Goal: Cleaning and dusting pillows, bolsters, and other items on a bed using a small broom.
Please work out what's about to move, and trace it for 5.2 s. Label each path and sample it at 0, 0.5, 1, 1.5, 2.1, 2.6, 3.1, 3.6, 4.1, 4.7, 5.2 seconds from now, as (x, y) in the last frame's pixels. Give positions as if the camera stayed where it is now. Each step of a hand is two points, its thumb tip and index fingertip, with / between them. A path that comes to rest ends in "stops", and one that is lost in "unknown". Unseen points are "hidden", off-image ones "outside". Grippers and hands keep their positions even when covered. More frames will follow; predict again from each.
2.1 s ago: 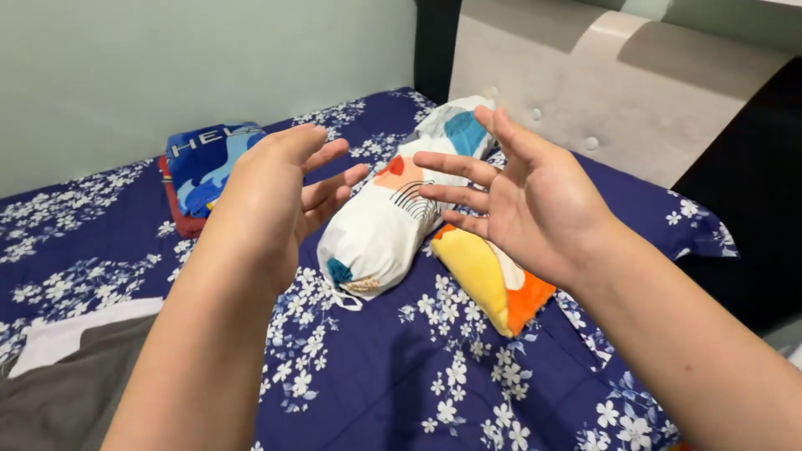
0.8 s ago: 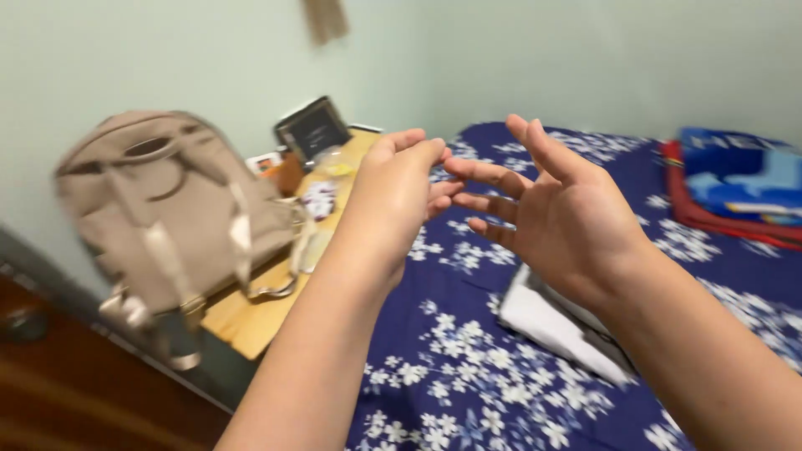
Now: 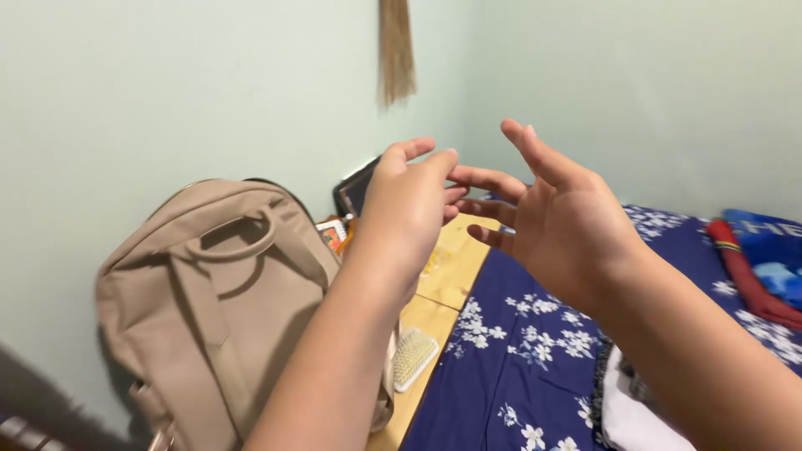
small stick broom with blue handle: (396, 44) (396, 44) (396, 44) (396, 44) (396, 44) (396, 44) (419, 75) (471, 38) outside (636, 27) (677, 95)
left hand: (447, 155)/(433, 143) (483, 197)/(483, 182) (518, 180)/(518, 169) (572, 85)/(560, 80) (572, 31)/(556, 33) (533, 30)/(515, 33) (410, 32)/(361, 7) outside (549, 54)/(569, 10) (611, 96)/(634, 87) (607, 130)/(599, 119)
right hand: (530, 127)/(494, 124) (595, 187)/(570, 171) (641, 177)/(611, 174) (663, 72)/(618, 74) outside/(612, 3) outside/(576, 6) outside outside outside (628, 115)/(619, 126) (666, 191)/(665, 180)

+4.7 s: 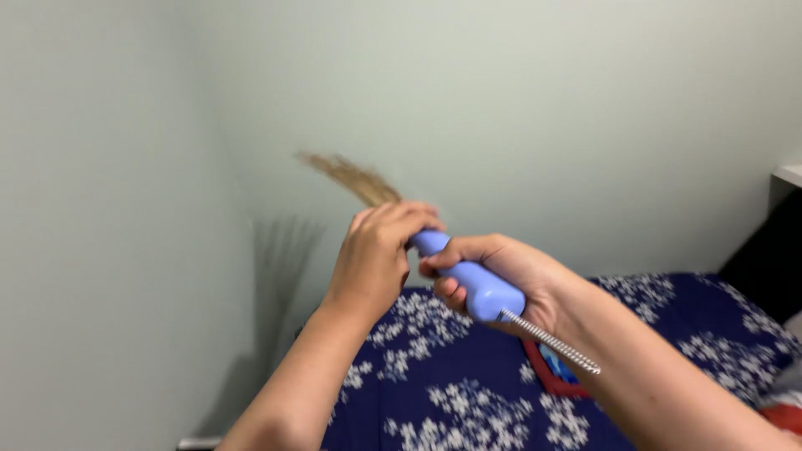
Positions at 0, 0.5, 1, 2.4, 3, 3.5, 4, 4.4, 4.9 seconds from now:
small stick broom with blue handle: (391, 200) (466, 234) (485, 283) (522, 428) outside outside outside outside outside
left hand: (408, 236)/(431, 225) (418, 267)/(409, 245) (437, 327)/(425, 305) outside outside outside outside outside outside
right hand: (434, 262)/(428, 272) (499, 354)/(496, 315) (535, 413)/(519, 367) outside outside outside outside outside outside

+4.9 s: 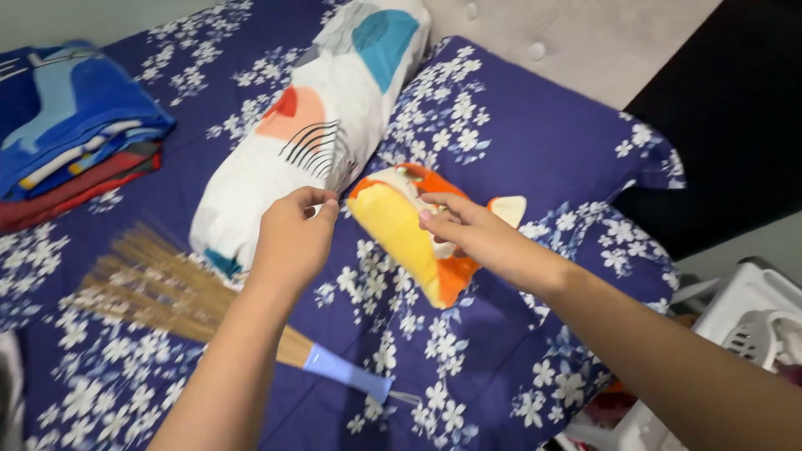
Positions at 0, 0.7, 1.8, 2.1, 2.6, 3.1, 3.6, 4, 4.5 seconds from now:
small stick broom with blue handle: (257, 333) (257, 333) (283, 307) (291, 275) (536, 100) (573, 132) (549, 146) (568, 136) (568, 143)
navy floral pillow: (520, 138) (520, 138) (520, 138) (520, 138) (520, 138) (520, 138) (520, 138) (515, 138) (502, 170)
left hand: (330, 202)/(331, 200) (312, 203)/(311, 205) (264, 304)/(239, 298) (289, 243)/(237, 225) (421, 175)/(417, 180) (501, 195)/(479, 218) (513, 186)/(516, 208) (515, 168)/(521, 203) (517, 183)/(527, 190)
right hand: (425, 219)/(420, 201) (369, 235)/(367, 238) (374, 332)/(372, 313) (425, 314)/(417, 293) (620, 240)/(620, 217) (645, 236)/(642, 219) (622, 230)/(617, 212) (626, 219)/(624, 210) (615, 226)/(610, 216)

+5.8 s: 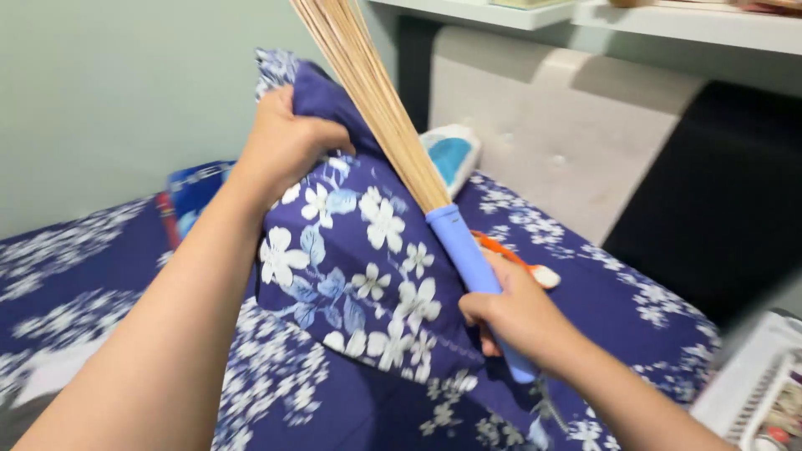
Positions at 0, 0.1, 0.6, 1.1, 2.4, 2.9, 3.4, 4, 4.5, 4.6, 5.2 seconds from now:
small stick broom with blue handle: (407, 150) (352, 203) (246, 407) outside (340, 365) (339, 362) (327, 359) (362, 393) (356, 369) (340, 397) (337, 341)
navy floral pillow: (370, 257) (314, 307) outside outside (250, 431) (239, 441) outside (243, 450) (228, 449) outside (212, 446)
left hand: (348, 141)/(345, 123) (292, 206)/(290, 186) (180, 395)/(177, 386) outside outside outside outside outside outside outside outside
right hand: (467, 309)/(451, 259) (419, 342)/(410, 307) outside outside (401, 443)/(393, 379) (380, 445)/(379, 381) outside/(394, 402) outside/(425, 414) outside/(424, 403) outside/(418, 411) (411, 426)/(393, 358)

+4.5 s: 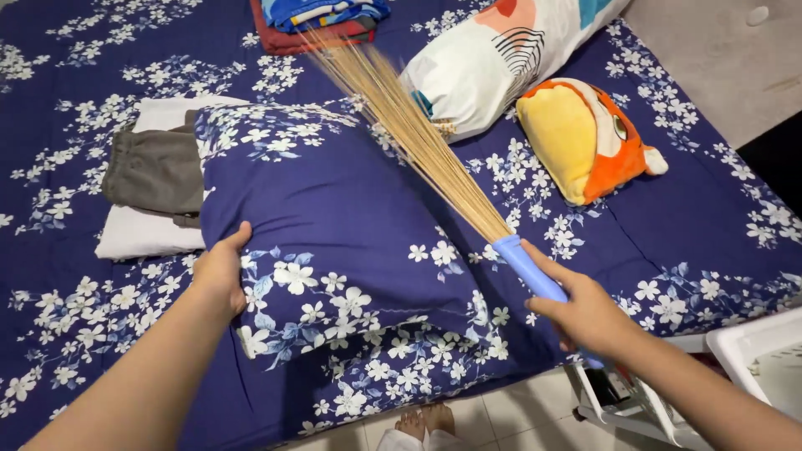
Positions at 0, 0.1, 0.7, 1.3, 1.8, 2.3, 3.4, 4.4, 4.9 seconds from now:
small stick broom with blue handle: (461, 194) (439, 215) (457, 157) (407, 151) (322, 238) (262, 299) (428, 192) (462, 157) (439, 162)
navy floral pillow: (332, 225) (337, 232) (317, 220) (248, 182) (257, 255) (265, 267) (225, 206) (268, 163) (191, 106)
left hand: (247, 222)/(260, 236) (248, 217)/(252, 240) (265, 223)/(245, 227) (263, 249)/(284, 237) (246, 345)/(240, 309) (241, 364)/(248, 387) (115, 210)/(127, 229) (106, 118)/(140, 114) outside
right hand: (526, 308)/(523, 245) (528, 310)/(515, 250) (517, 258)/(512, 192) (494, 248)/(480, 178) (430, 295)/(391, 238) (388, 346)/(339, 291) (497, 268)/(487, 218) (510, 249)/(513, 192) (475, 248)/(483, 194)

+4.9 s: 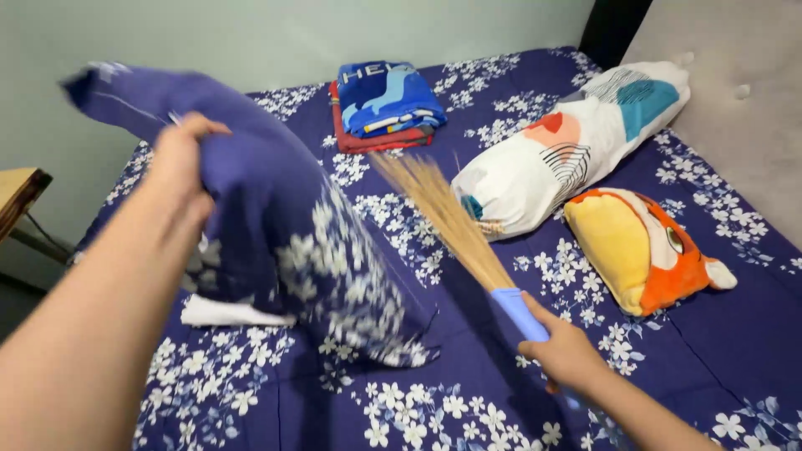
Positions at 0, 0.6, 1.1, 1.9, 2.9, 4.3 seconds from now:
small stick broom with blue handle: (480, 261) (422, 264) (398, 263) (300, 225) (472, 239) (757, 262)
navy floral pillow: (282, 219) (265, 255) (191, 174) (204, 238) (248, 225) hidden
orange and yellow fox plush cushion: (637, 248) (637, 248) (637, 248) (637, 248) (637, 248) (624, 228)
left hand: (223, 127)/(227, 128) (220, 216)/(216, 229) (139, 140)/(152, 149) (164, 244)/(128, 223) (395, 232)/(404, 225) (641, 261)/(648, 289)
right hand: (517, 348)/(523, 292) (434, 345)/(455, 302) (388, 359)/(422, 316) (302, 305)/(331, 262) (493, 360)/(519, 295) (788, 377)/outside

